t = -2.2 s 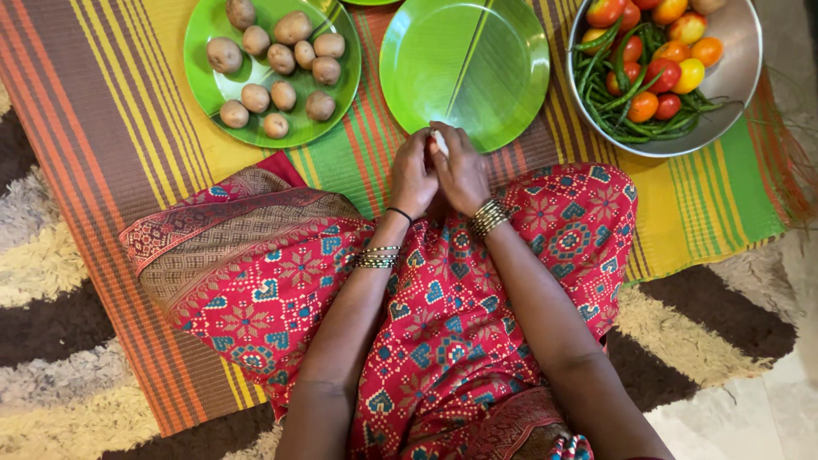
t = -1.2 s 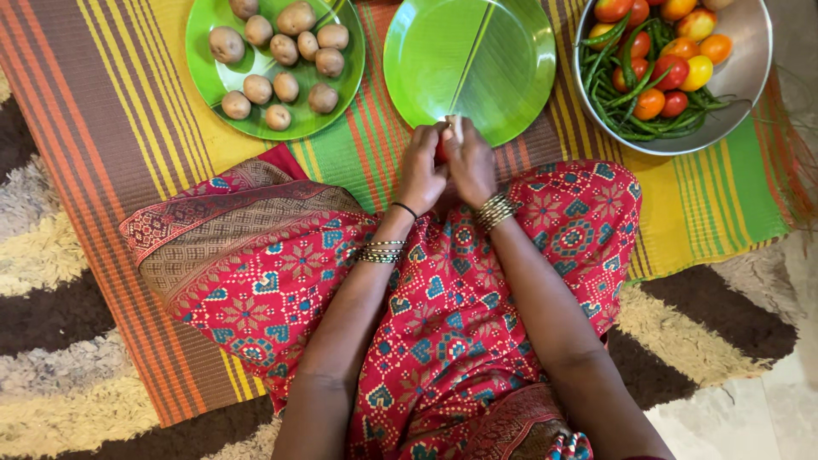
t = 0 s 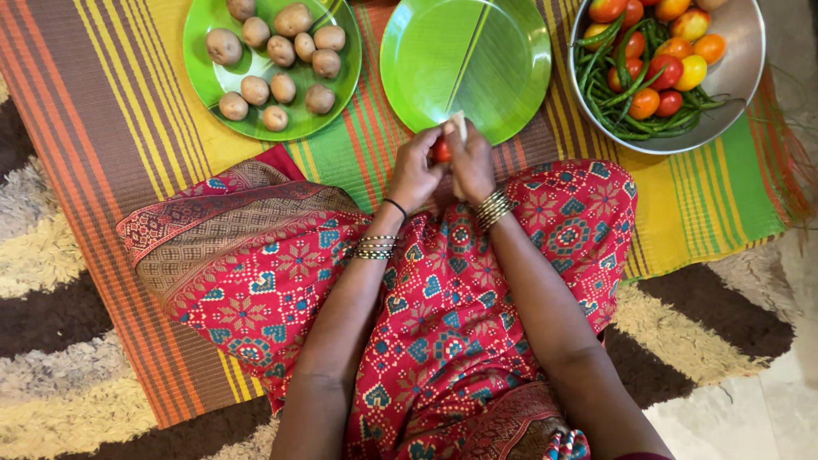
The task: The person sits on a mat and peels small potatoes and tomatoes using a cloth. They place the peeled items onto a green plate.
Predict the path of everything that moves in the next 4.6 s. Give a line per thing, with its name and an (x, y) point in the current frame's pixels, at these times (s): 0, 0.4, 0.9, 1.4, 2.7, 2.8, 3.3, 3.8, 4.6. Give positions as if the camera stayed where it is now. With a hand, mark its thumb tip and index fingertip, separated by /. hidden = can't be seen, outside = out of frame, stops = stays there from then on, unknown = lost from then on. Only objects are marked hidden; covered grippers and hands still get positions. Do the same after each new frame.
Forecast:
small off-white cloth: (460, 126) (444, 131) (448, 130) (452, 129) (466, 159) (464, 156) (459, 170) stops
right hand: (450, 128)/(449, 129) (433, 138)/(443, 122) (434, 137)/(444, 127) (438, 132)/(443, 125) (469, 114)/(453, 123) stops

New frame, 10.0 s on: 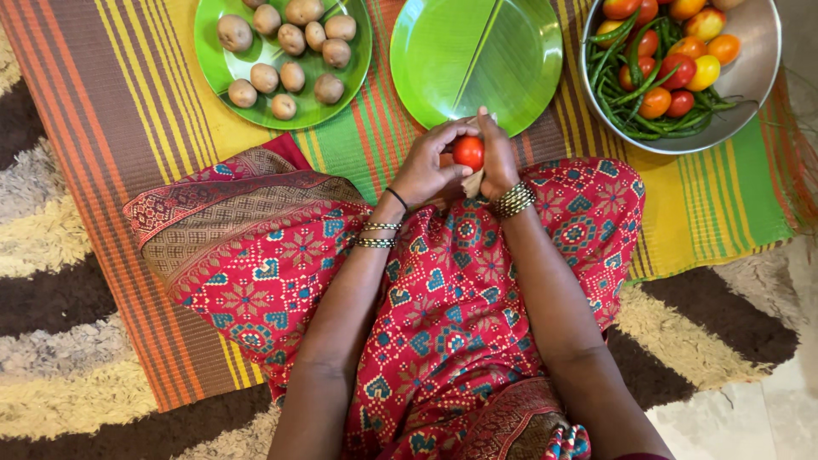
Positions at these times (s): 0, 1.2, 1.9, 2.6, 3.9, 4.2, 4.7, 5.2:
small off-white cloth: (473, 181) (472, 175) (467, 174) (467, 166) (470, 123) (470, 180) (484, 124) (471, 125)
left hand: (471, 175)/(475, 134) (475, 166)/(472, 121) (466, 160)/(459, 118) (466, 164)/(463, 120) (462, 166)/(449, 125) (464, 168)/(457, 124) (466, 166)/(451, 127) (463, 162)/(449, 126)
right hand: (486, 107)/(464, 122) (492, 108)/(473, 122) (474, 113)/(461, 122) (480, 110)/(465, 121) (463, 120)/(458, 126) (481, 115)/(467, 125) (474, 117)/(465, 122) (453, 127)/(456, 124)

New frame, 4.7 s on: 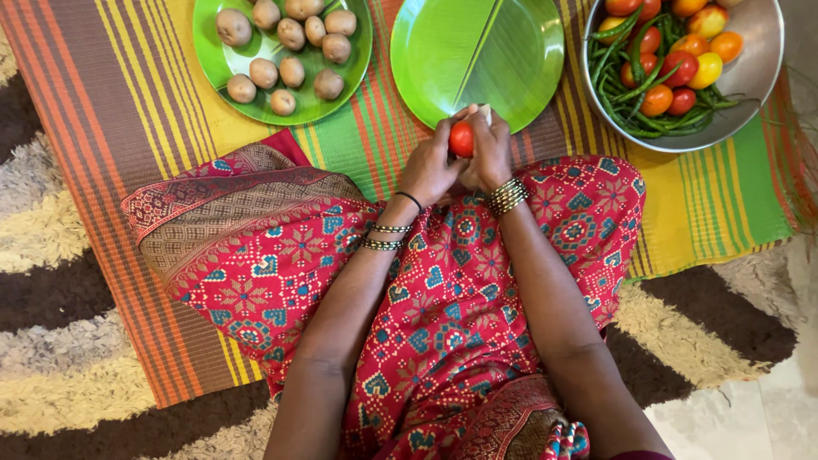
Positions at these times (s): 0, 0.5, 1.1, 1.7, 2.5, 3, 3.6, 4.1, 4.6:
small off-white cloth: (486, 116) (473, 118) (471, 172) stops
right hand: (475, 109)/(466, 114) (454, 119)/(457, 116) (489, 104)/(471, 117) (480, 105)/(464, 118) (483, 103)/(468, 120) (485, 107)/(466, 123) (490, 107)/(472, 117) stops

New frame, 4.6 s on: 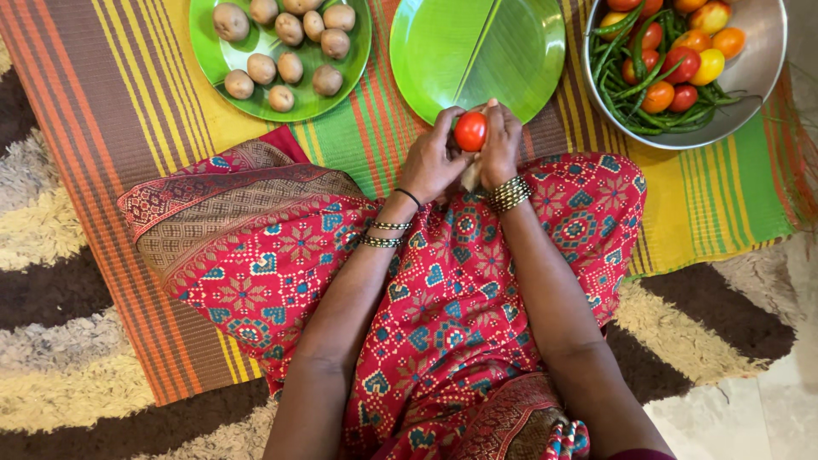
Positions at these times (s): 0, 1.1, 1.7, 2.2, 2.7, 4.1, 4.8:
red tomato: (470, 130) (466, 129) (469, 127) (466, 130) (467, 130) (480, 55) (481, 52)
small off-white cloth: (472, 172) (469, 171) (470, 172) (470, 172) (469, 173) hidden (643, 135)
left hand: (474, 155)/(461, 111) (469, 149)/(454, 113) (471, 148)/(457, 112) (471, 151)/(457, 112) (474, 152)/(457, 115) (444, 127)/(446, 117) (455, 137)/(456, 129)
right hand: (495, 99)/(480, 113) (491, 103)/(474, 116) (498, 101)/(480, 112) (491, 101)/(476, 113) (490, 103)/(473, 117) (461, 71)/(487, 31) (660, 98)/(700, 81)

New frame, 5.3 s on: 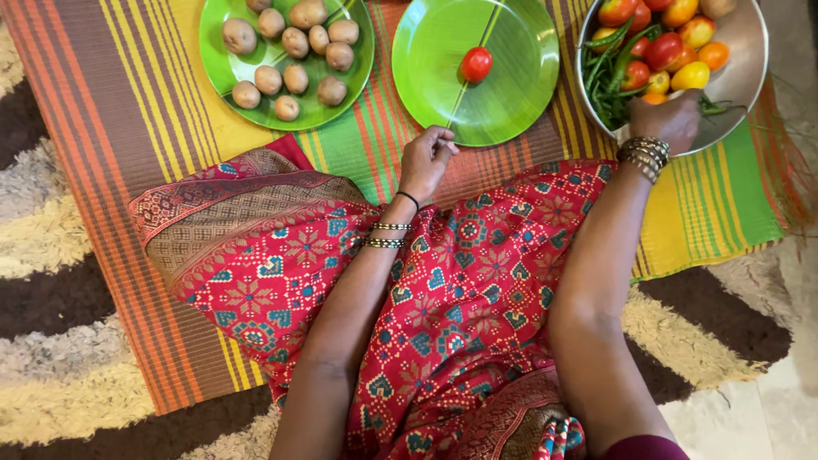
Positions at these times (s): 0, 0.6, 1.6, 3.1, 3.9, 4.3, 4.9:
small off-white cloth: (571, 142) (472, 145) (485, 112) (450, 116) (419, 114) (428, 105) (432, 97)
orange tomato: (653, 100) (449, 134) (429, 128) (414, 137) (410, 132) (422, 123) (416, 121)
left hand: (451, 145)/(452, 139) (437, 126)/(454, 115) (437, 129)/(434, 112) (434, 123)/(438, 121) (404, 108)/(431, 107) (431, 120)/(440, 109) (436, 126)/(425, 101)
right hand: (641, 98)/(689, 92) (454, 155)/(461, 117) (481, 132)/(474, 105) (471, 108)/(465, 107) (428, 141)/(427, 134) (429, 124)/(430, 106) (430, 123)/(437, 93)

